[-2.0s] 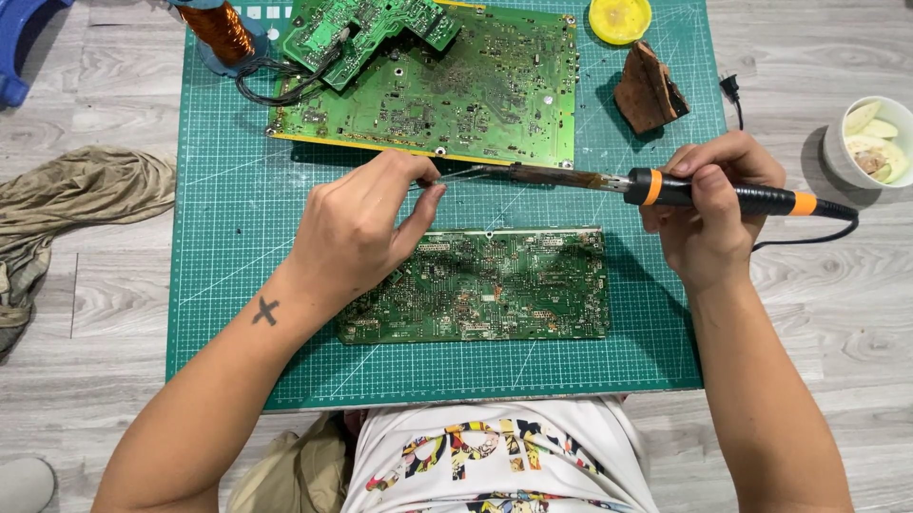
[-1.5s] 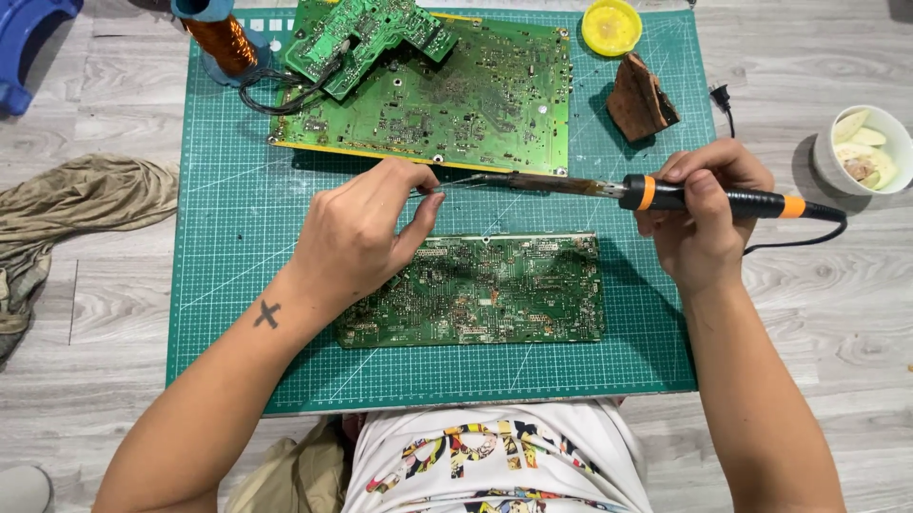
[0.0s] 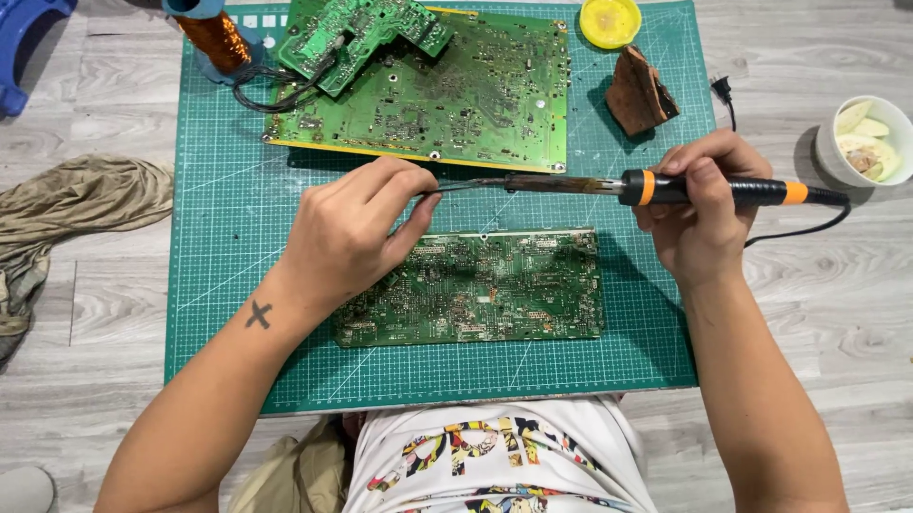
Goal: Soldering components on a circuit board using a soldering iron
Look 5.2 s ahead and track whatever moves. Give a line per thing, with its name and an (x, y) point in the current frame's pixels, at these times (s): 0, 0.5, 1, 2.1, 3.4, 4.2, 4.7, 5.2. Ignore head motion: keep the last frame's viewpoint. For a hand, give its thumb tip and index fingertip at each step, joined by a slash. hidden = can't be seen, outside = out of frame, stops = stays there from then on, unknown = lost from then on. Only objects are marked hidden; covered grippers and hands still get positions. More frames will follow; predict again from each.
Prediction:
black and orange soldering iron: (646, 187) (638, 181) (639, 192) (618, 191) (645, 178) (651, 189) (650, 180) (647, 182)
metal tweezers: (434, 190) (442, 182) (436, 198) (444, 195) (439, 186) (457, 205) (445, 203) (462, 218)
left hand: (427, 193)/(426, 187) (430, 186)/(429, 180) (426, 195)/(429, 191) (433, 197)/(432, 188) (421, 183)/(428, 187) (442, 196)/(442, 196) (448, 206)/(447, 196) (468, 218)/(474, 209)
right hand: (698, 161)/(684, 172) (686, 148)/(671, 168) (676, 175)/(667, 168) (637, 180)/(648, 171) (666, 147)/(696, 151) (692, 155)/(710, 178) (708, 140)/(703, 151) (701, 134)/(691, 147)

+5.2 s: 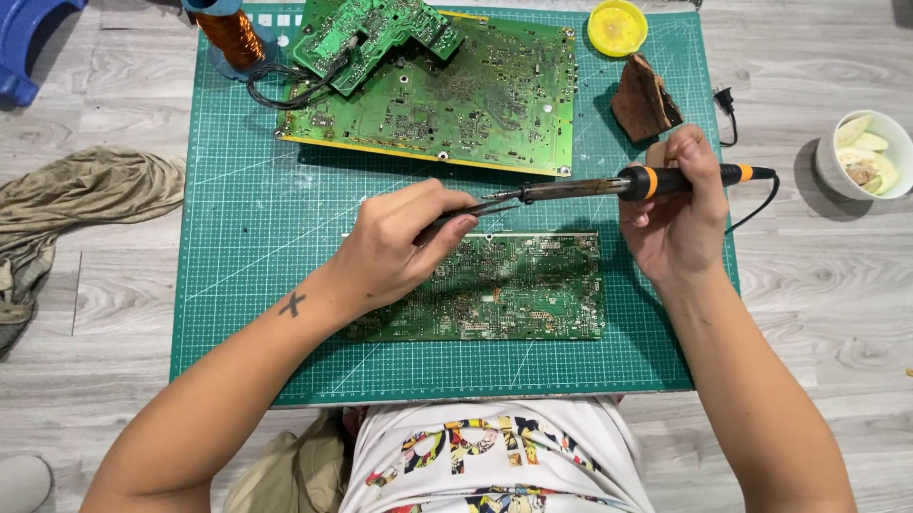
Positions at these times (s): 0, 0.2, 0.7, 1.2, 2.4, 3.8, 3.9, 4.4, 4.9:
black and orange soldering iron: (642, 182) (642, 182) (640, 182) (647, 181) (667, 188) (662, 188) (663, 189) (640, 201) (622, 205)
metal tweezers: (464, 212) (459, 207) (455, 203) (441, 194) (445, 198) (457, 211) (456, 211) (426, 193) (428, 217)
left hand: (470, 212)/(476, 204) (463, 207)/(470, 199) (459, 203)/(467, 192) (452, 194)/(457, 182) (449, 200)/(442, 192) (460, 213)/(452, 203) (458, 211)/(450, 200) (427, 195)/(413, 183) (426, 215)/(423, 205)
right hand: (694, 136)/(685, 149) (695, 138)/(685, 150) (694, 140)/(684, 152) (703, 137)/(690, 150) (734, 140)/(722, 167) (729, 139)/(717, 166) (734, 139)/(718, 166) (672, 163)/(685, 186) (632, 177)/(638, 192)

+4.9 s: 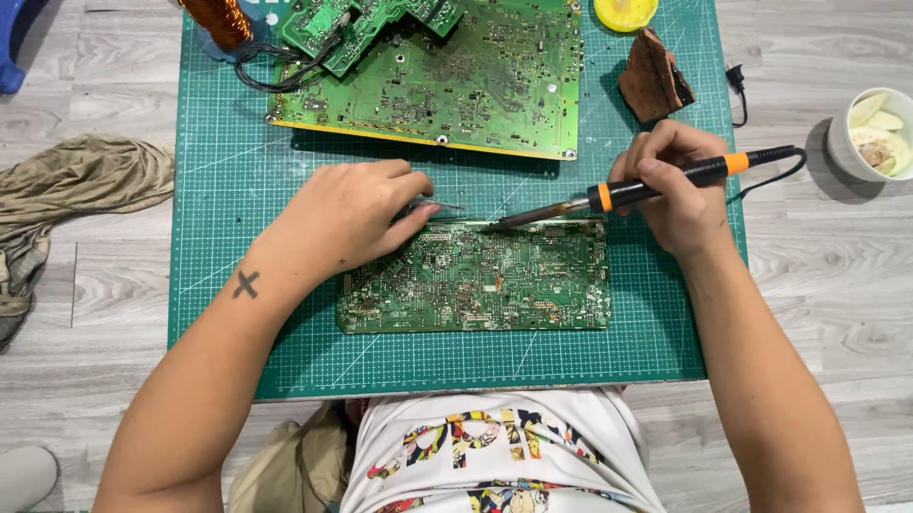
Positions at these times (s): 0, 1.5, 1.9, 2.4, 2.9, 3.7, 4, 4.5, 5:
black and orange soldering iron: (629, 191) (638, 171) (639, 173) (656, 182) (645, 193) (639, 193) stops
metal tweezers: (427, 205) (455, 217) (450, 213) (448, 213) (447, 215) (428, 220) (428, 220) (434, 233) (438, 235)
left hand: (425, 203)/(421, 193) (443, 220)/(436, 210) (436, 210)/(435, 200) (435, 210)/(433, 200) (431, 208)/(428, 201) (424, 218)/(415, 200) (422, 221)/(412, 215) (424, 229)/(414, 222) (427, 231)/(418, 224)
right hand: (640, 161)/(646, 178) (660, 187)/(686, 138) (652, 169)/(668, 153) (697, 141)/(684, 157) (670, 156)/(657, 172) (661, 158)/(654, 174) (660, 158)/(653, 177) stops

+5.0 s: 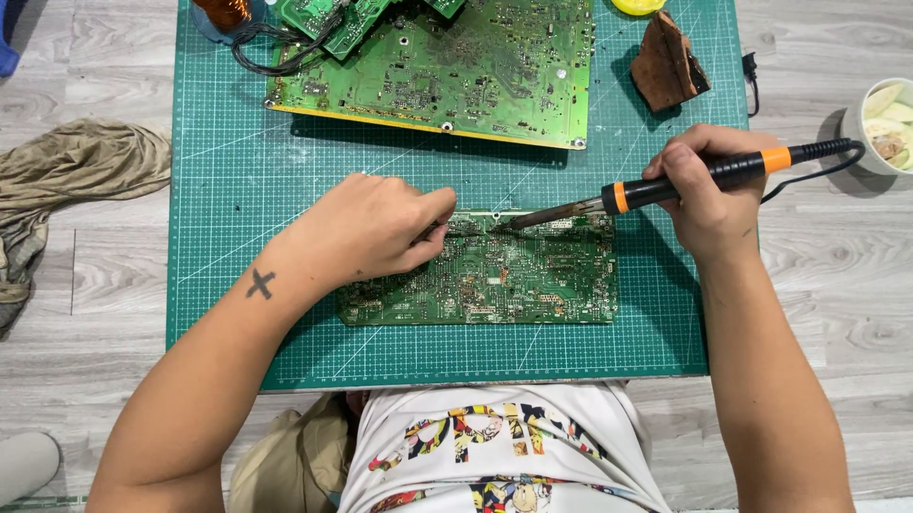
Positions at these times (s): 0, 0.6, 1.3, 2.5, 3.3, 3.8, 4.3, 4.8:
metal tweezers: (444, 229) (451, 232) (465, 232) (453, 229) stops

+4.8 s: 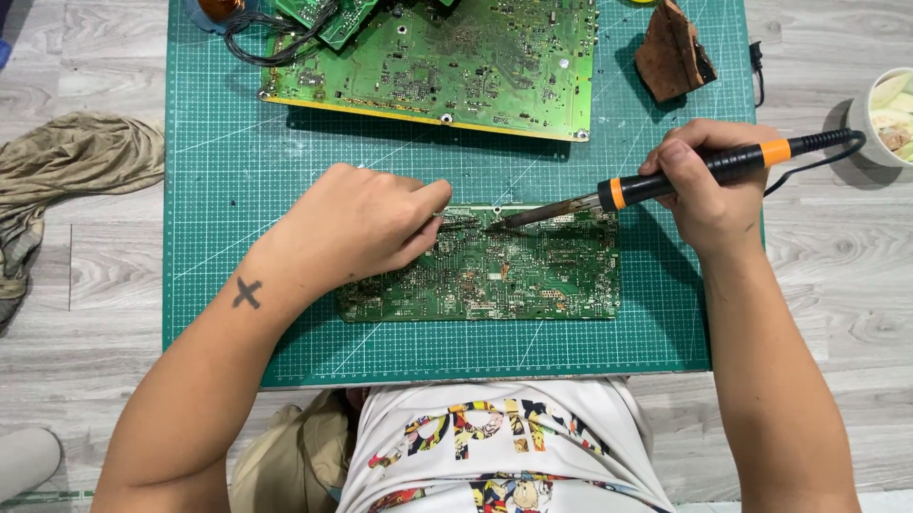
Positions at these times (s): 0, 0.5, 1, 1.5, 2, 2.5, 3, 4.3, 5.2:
black and orange soldering iron: (646, 185) (646, 185) (647, 184) (648, 183) (646, 185) (643, 185) (652, 177) (653, 176) (668, 174)
metal tweezers: (444, 222) (443, 222) (443, 221) (443, 222) (444, 222) (444, 220) (448, 213) (462, 207) (447, 203)
left hand: (426, 210)/(413, 207) (428, 211)/(415, 207) (428, 212)/(412, 209) (428, 209)/(412, 209) (428, 212)/(412, 209) (427, 212)/(413, 206) (431, 207)/(414, 203) (438, 204)/(420, 207) (439, 215)/(445, 204)
right hand: (671, 149)/(661, 168) (670, 150)/(661, 167) (672, 150)/(660, 167) (673, 148)/(661, 165) (669, 149)/(659, 165) (665, 150)/(656, 166) (678, 140)/(666, 160) (679, 143)/(671, 161) (701, 127)/(701, 156)

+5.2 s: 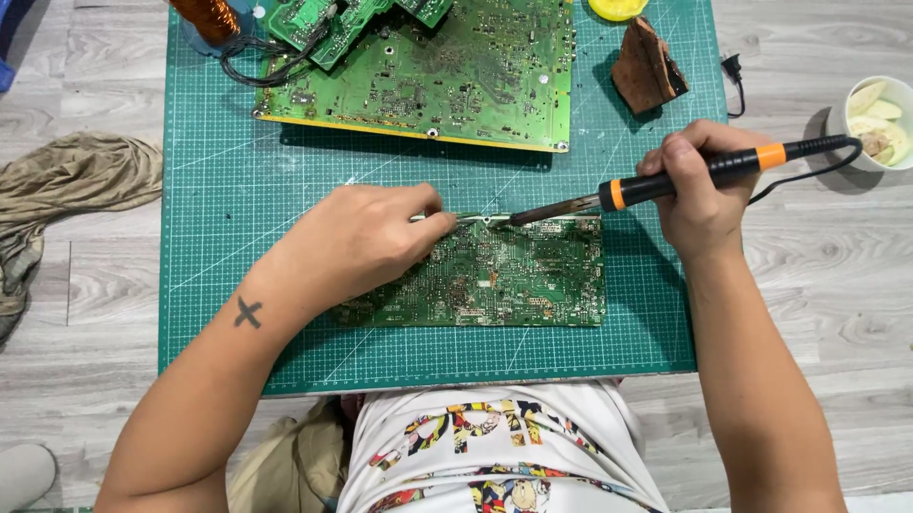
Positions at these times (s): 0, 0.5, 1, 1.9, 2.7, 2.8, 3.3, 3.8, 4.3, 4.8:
black and orange soldering iron: (646, 187) (625, 192) (599, 176) (639, 179) (644, 179) (643, 173) (643, 181) (645, 179) (652, 177) (656, 175)
metal tweezers: (438, 218) (464, 215) (441, 189) (420, 212) (422, 218) (423, 220) (427, 223) (436, 231) (452, 238) (455, 234)
left hand: (431, 230)/(436, 219) (465, 216)/(478, 192) (453, 207)/(444, 176) (412, 217)/(429, 202) (418, 222)/(426, 212) (420, 225)/(431, 215) (415, 229)/(431, 218) (427, 230)/(440, 220) (437, 239)/(445, 228) (442, 234)/(450, 226)
right hand: (674, 143)/(676, 170) (644, 145)/(638, 176) (606, 151)/(585, 167) (636, 160)/(626, 167) (639, 162)/(629, 168) (641, 153)/(631, 163) (641, 160)/(633, 170) (644, 159)/(636, 169) (652, 154)/(641, 165) (660, 152)/(648, 163)

